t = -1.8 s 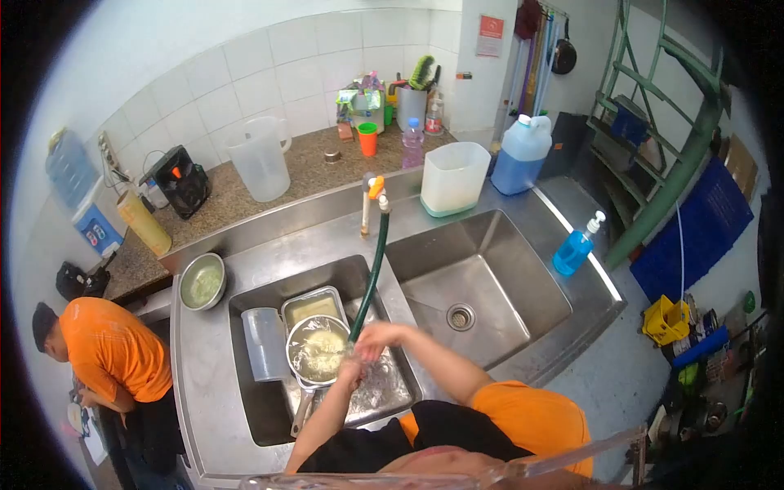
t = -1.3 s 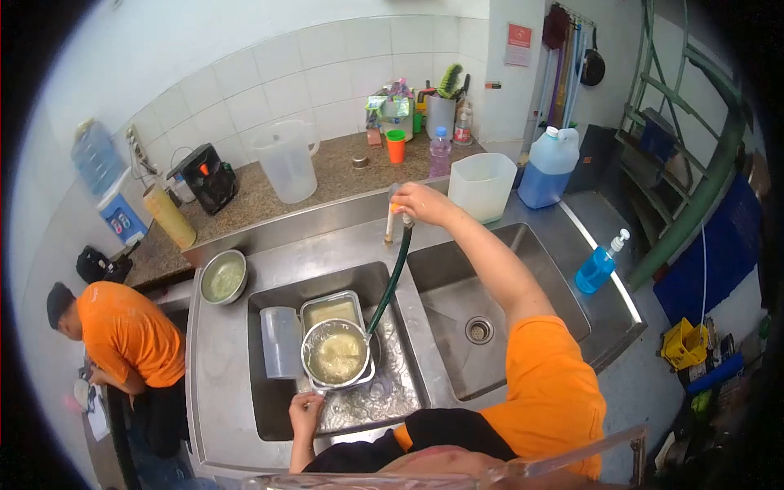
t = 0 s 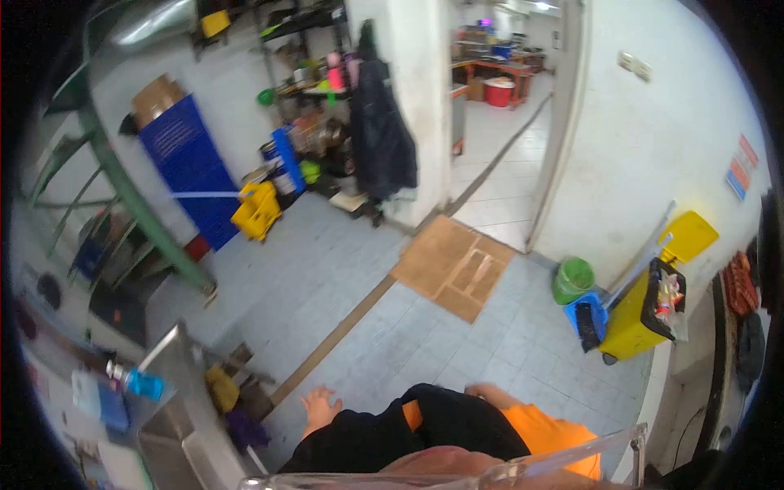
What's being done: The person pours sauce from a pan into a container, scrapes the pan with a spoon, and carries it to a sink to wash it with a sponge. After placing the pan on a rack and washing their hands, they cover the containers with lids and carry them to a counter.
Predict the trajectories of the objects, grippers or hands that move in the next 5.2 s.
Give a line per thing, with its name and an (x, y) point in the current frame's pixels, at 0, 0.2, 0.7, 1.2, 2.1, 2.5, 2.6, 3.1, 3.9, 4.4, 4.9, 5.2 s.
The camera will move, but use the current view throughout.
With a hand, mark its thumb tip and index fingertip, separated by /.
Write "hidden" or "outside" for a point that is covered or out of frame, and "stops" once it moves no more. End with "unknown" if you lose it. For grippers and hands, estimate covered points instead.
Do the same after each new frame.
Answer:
rectangular steel lid: hidden hidden hidden hidden (398, 80) (398, 80) (398, 80) (398, 80) (398, 80) (398, 80) (403, 66) (419, 69)
rectangular steel lid: hidden hidden hidden hidden (394, 80) (394, 80) (394, 80) (394, 80) (394, 80) (394, 80) (404, 67) (423, 72)
left hand: (340, 404)/(331, 395) (398, 350)/(391, 343) (449, 228)/(444, 227) (475, 168)/(471, 170) (477, 110)/(474, 113) (476, 86)/(475, 87) (474, 83)/(473, 83) (455, 71)/(453, 70) (439, 68)/(438, 66) stops
right hand: (463, 397)/(463, 391) (506, 379)/(500, 382) (515, 248)/(517, 249) (525, 181)/(529, 179) (520, 133)/(522, 135) (520, 120)/(522, 122) (521, 113)/(522, 114) (478, 83)/(477, 83) (410, 75)/(407, 76) (403, 79)/(393, 76) (407, 66)/(402, 60) (415, 68)/(423, 65)

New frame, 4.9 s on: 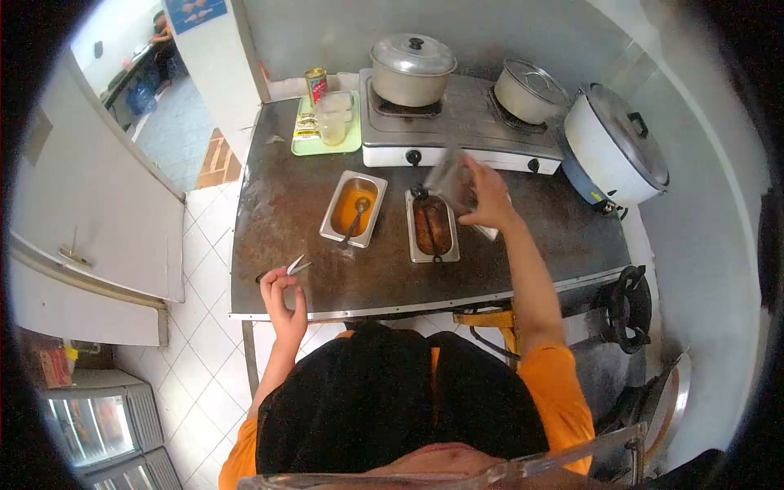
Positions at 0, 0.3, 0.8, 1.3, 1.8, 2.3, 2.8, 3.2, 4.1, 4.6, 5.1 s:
steel container of orange sauce: (354, 209) (354, 209) (354, 209) (354, 209) (351, 223) (352, 218) (353, 218) (349, 227) stops
steel container of brown sauce: (432, 225) (432, 225) (432, 225) (429, 225) (431, 226) (433, 227) (435, 227) (435, 233) stops
rectangular steel lid: (456, 181) (363, 193) (348, 195) (360, 195) (360, 196) (359, 203) (358, 204) (355, 218) (440, 233) stops
rectangular steel lid: (445, 180) (349, 208) (344, 212) (356, 210) (355, 209) (355, 211) (355, 211) (351, 223) stops
left hand: (298, 290)/(293, 283) (278, 280)/(273, 274) (282, 262)/(277, 255) (383, 200)/(343, 161) (380, 219)/(347, 171) (370, 229)/(354, 175) (366, 233)/(353, 181) (352, 245)/(355, 189) (366, 252)/(370, 187) (351, 251)/(354, 194) (349, 248)/(353, 194)
right hand: (463, 218)/(468, 161) (398, 205)/(338, 181) (381, 208)/(324, 193) (403, 232)/(448, 193) unknown

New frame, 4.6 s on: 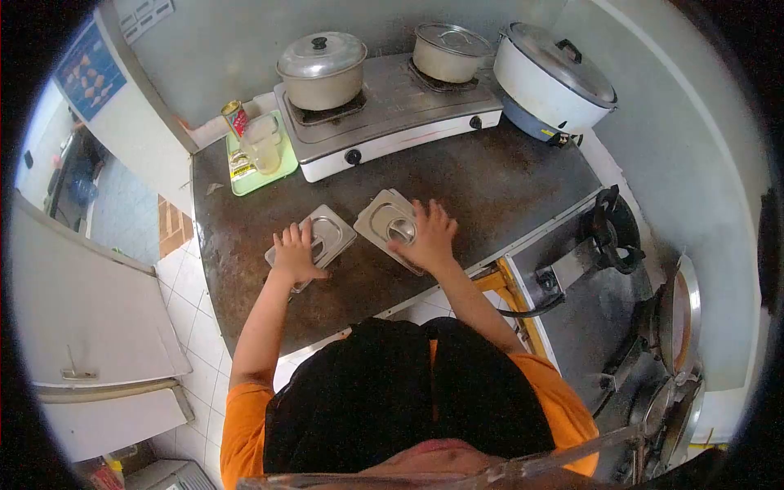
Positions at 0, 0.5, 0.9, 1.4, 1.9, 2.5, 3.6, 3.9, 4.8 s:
steel container of orange sauce: (312, 251) (311, 249) (315, 249) (319, 250) (403, 325) outside outside outside hidden
steel container of brown sauce: (398, 239) (401, 237) (399, 231) (409, 236) (493, 424) outside outside hidden hidden
rectangular steel lid: (398, 229) (402, 228) (401, 224) (415, 233) (491, 407) outside outside hidden hidden
rectangular steel lid: (312, 245) (311, 242) (313, 242) (317, 241) (417, 334) outside outside outside hidden
right hand: (399, 244)/(420, 203) (389, 255)/(393, 195) (390, 251)/(395, 191) (402, 263)/(415, 201) (457, 414)/(511, 389) outside outside unknown

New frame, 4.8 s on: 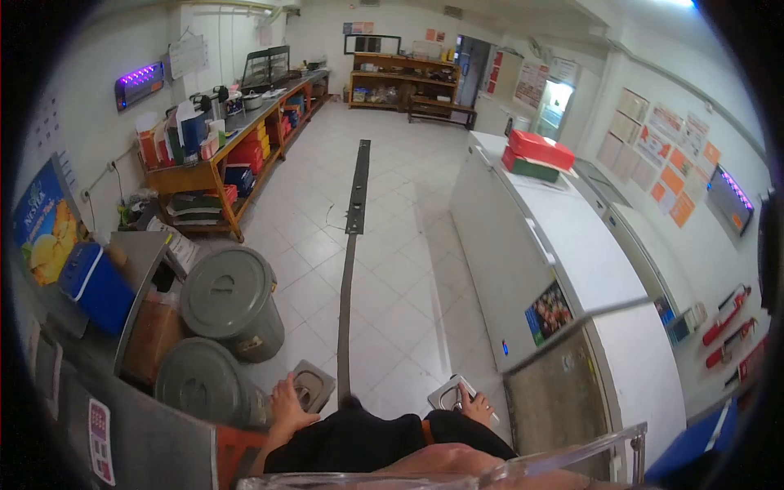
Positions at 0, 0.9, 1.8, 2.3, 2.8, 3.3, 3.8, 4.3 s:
steel container of orange sauce: (304, 394) (311, 153) (313, 97) (314, 87) (321, 80) (325, 74) (325, 71) (328, 64)
steel container of brown sauce: (461, 404) (377, 165) (350, 98) (346, 87) (346, 80) (345, 74) (344, 70) (343, 67)
rectangular steel lid: (461, 401) (379, 173) (352, 104) (348, 92) (347, 84) (346, 77) (345, 73) (344, 70)
rectangular steel lid: (303, 391) (308, 165) (309, 104) (309, 94) (319, 85) (323, 79) (323, 75) (326, 68)
left hand: (318, 416)/(290, 375) (314, 173)/(300, 159) (312, 108)/(304, 100) (312, 97)/(305, 91) (321, 88)/(316, 83) (325, 81)/(319, 78) (325, 77)/(321, 73) (328, 69)/(324, 67)
right hand: (460, 408)/(463, 384) (377, 179)/(381, 164) (347, 109)/(353, 100) (345, 95)/(348, 89) (344, 86)/(348, 82) (345, 79)/(346, 75) (343, 75)/(346, 72) (344, 71)/(344, 68)

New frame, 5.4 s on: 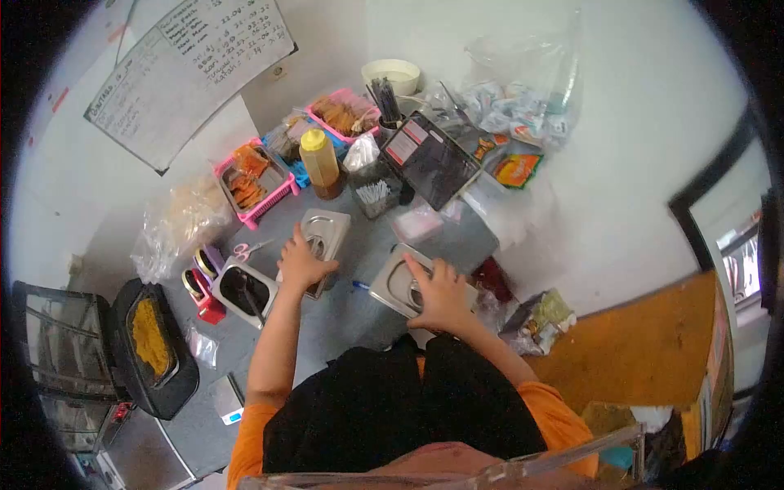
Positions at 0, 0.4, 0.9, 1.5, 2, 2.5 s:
steel container of orange sauce: (316, 256) (286, 220) (270, 218) stops
steel container of brown sauce: (420, 292) (365, 219) (327, 202) (310, 194) stops
rectangular steel lid: (420, 285) (359, 228) (324, 209) (301, 191) (395, 227) (392, 244)
rectangular steel lid: (315, 249) (277, 227) (261, 227) (254, 228) (286, 230) (388, 240)
left hand: (333, 268)/(297, 222) (298, 233)/(254, 217) (280, 226)/(234, 221) (270, 224)/(225, 226) (305, 246)/(286, 216) (388, 242)/(372, 250)
right hand: (414, 321)/(412, 254) (356, 259)/(342, 202) (313, 235)/(312, 184) (288, 212)/(300, 163) (389, 235)/(382, 221) (401, 229)/(404, 223)

